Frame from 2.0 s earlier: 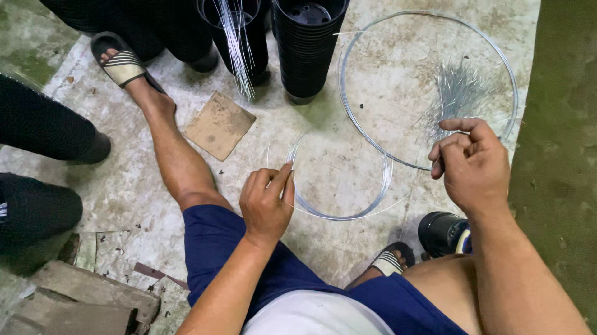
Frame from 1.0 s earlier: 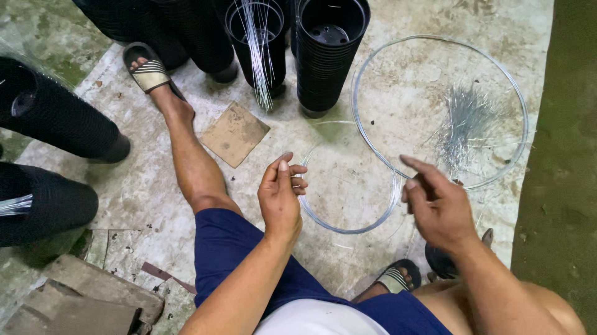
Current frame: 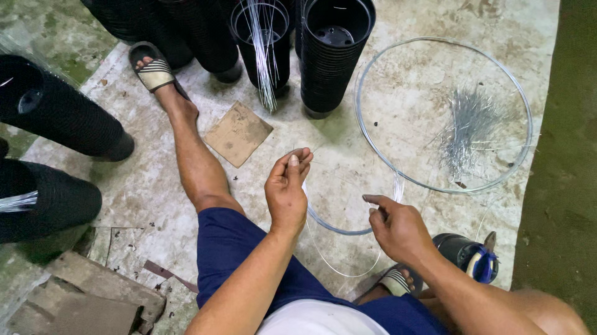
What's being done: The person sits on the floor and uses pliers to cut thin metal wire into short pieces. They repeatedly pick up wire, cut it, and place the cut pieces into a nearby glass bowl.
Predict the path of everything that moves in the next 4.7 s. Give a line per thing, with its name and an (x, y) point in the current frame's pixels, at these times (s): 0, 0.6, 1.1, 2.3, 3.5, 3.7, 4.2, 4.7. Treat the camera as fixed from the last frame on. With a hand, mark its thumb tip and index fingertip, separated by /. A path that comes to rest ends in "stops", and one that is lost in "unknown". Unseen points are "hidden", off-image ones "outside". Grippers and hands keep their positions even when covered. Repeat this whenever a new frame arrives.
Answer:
long thin wire strands: (347, 274) (322, 275) (324, 266) (333, 274) (341, 217) (346, 218) (345, 220) (339, 210)
left hand: (293, 160)/(302, 152) (308, 167)/(321, 162) (322, 170)/(333, 169) (329, 179)/(338, 182) (256, 182)/(265, 184) (245, 186)/(255, 191) (236, 187)/(247, 192) (234, 177)/(247, 181)
right hand: (373, 214)/(367, 199) (346, 254)/(334, 257) (344, 243)/(345, 242) (345, 216)/(344, 189) (395, 229)/(399, 223) (408, 232)/(412, 226) (416, 235)/(421, 230) (408, 230)/(410, 225)

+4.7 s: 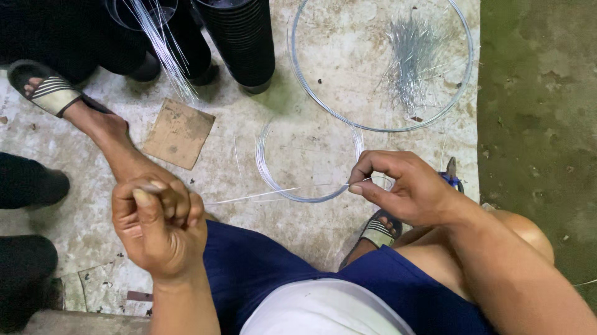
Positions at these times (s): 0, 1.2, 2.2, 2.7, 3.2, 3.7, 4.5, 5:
long thin wire strands: (275, 194) (295, 172) (289, 172) (307, 162) (293, 167) (297, 149) (288, 149) (311, 175)
left hand: (141, 196)/(161, 196) (323, 186)/(326, 184) (322, 192)/(323, 190) (328, 191)/(329, 204) (319, 201)/(315, 205) (323, 205)/(320, 218) (321, 203)/(318, 202) (323, 206)/(323, 218)
right hand: (355, 190)/(356, 183) (333, 192)/(333, 190) (338, 190)/(334, 190) (340, 205)/(335, 195) (336, 200)/(333, 204) (336, 211)/(336, 204) (333, 201)/(331, 204) (334, 214)/(332, 206)

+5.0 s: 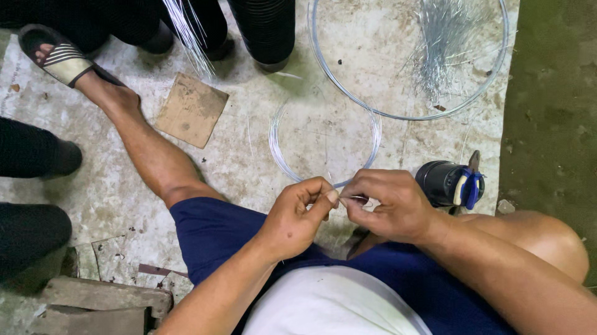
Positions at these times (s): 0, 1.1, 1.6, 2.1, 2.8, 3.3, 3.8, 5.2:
long thin wire strands: (326, 163) (356, 183) hidden hidden (395, 117) (349, 140) (345, 151) (290, 187)
left hand: (337, 196)/(335, 208) (351, 188)/(353, 189) (315, 202)/(318, 199) (266, 181)/(257, 186) (266, 175)/(265, 176) (282, 166)/(285, 159) (346, 154)/(343, 146) (339, 160)/(340, 150)
right hand: (349, 205)/(347, 197) (378, 155)/(382, 168) unknown

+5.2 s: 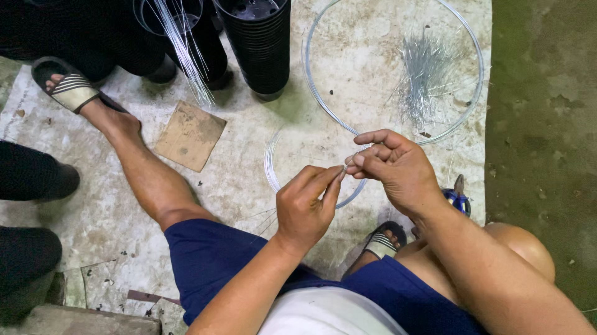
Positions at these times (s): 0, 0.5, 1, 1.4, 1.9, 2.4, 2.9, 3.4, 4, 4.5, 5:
long thin wire strands: (294, 203) (303, 197) (302, 199) (307, 197) (314, 194) (323, 185) (326, 199) (328, 204) (317, 187) (326, 195) (329, 212)
left hand: (339, 177)/(340, 167) (330, 183)/(332, 173) (332, 187)/(333, 176) (332, 188)/(332, 180) (332, 192)/(335, 190) (328, 183)/(330, 183) (334, 204)/(335, 200) (335, 208)/(336, 206) (326, 187)/(327, 185) (331, 198)/(333, 191) (335, 219)/(338, 217)
right hand: (360, 156)/(356, 141) (359, 162)/(351, 162) (359, 166)/(355, 166) (359, 168)/(354, 168) (355, 186)/(353, 179) (338, 195)/(336, 185) (347, 194)/(345, 187) (344, 201)/(342, 201) (343, 193)/(341, 188) (349, 200)/(342, 191) (348, 208)/(346, 210)

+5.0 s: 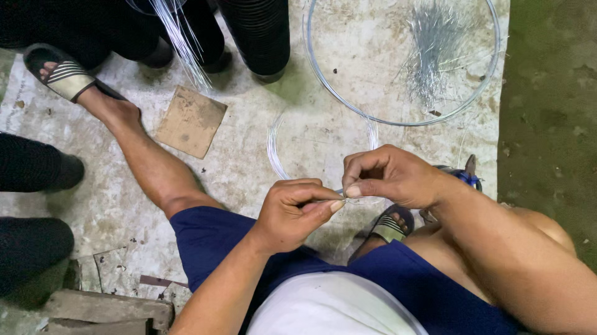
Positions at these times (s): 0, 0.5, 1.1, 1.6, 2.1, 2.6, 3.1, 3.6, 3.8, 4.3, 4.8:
long thin wire strands: (331, 199) (319, 178) (327, 181) (332, 205) (318, 193) (327, 181) (307, 183) (315, 192) (320, 193) (289, 205) (316, 198)
left hand: (338, 206)/(340, 204) (325, 177)/(326, 172) (334, 182)/(335, 177) (342, 211)/(344, 210) (330, 193)/(328, 192) (323, 186)/(324, 179) (315, 182)/(315, 180) (327, 193)/(326, 190) (332, 195)/(331, 193) (335, 212)/(334, 206) (325, 200)/(325, 194)
right hand: (351, 195)/(349, 196) (343, 183)/(337, 184) (348, 185)/(349, 176) (354, 203)/(356, 206) (343, 183)/(340, 187) (342, 183)/(336, 185) (349, 193)/(352, 172) (339, 197)/(340, 182) (343, 194)/(345, 186) (344, 197)/(350, 209) (341, 200)/(341, 179)

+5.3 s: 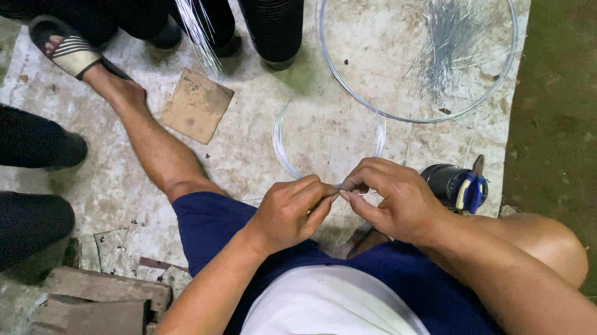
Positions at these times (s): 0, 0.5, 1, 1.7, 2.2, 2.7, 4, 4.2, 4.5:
long thin wire strands: (312, 195) (268, 205) (268, 209) (259, 156) (358, 133) (397, 97) (345, 83) (341, 91) (342, 99)
blue and cream handled pliers: (473, 183) (473, 183) (473, 183) (473, 183) (473, 183) (458, 187) (373, 153) (348, 183) (344, 192)
left hand: (331, 199)/(332, 193) (332, 224)/(319, 228) (333, 231)/(320, 233) (326, 197)/(325, 182) (362, 198)/(364, 193) (344, 186)/(344, 176) (290, 181)/(289, 173) (287, 183)/(286, 174) (292, 187)/(290, 175)
right hand: (346, 198)/(348, 189) (351, 224)/(357, 222) (344, 228)/(349, 227) (362, 193)/(363, 190) (364, 183)/(357, 185) (443, 162)/(479, 158) (380, 174)/(381, 158) (344, 210)/(345, 211) (339, 212)/(338, 204)

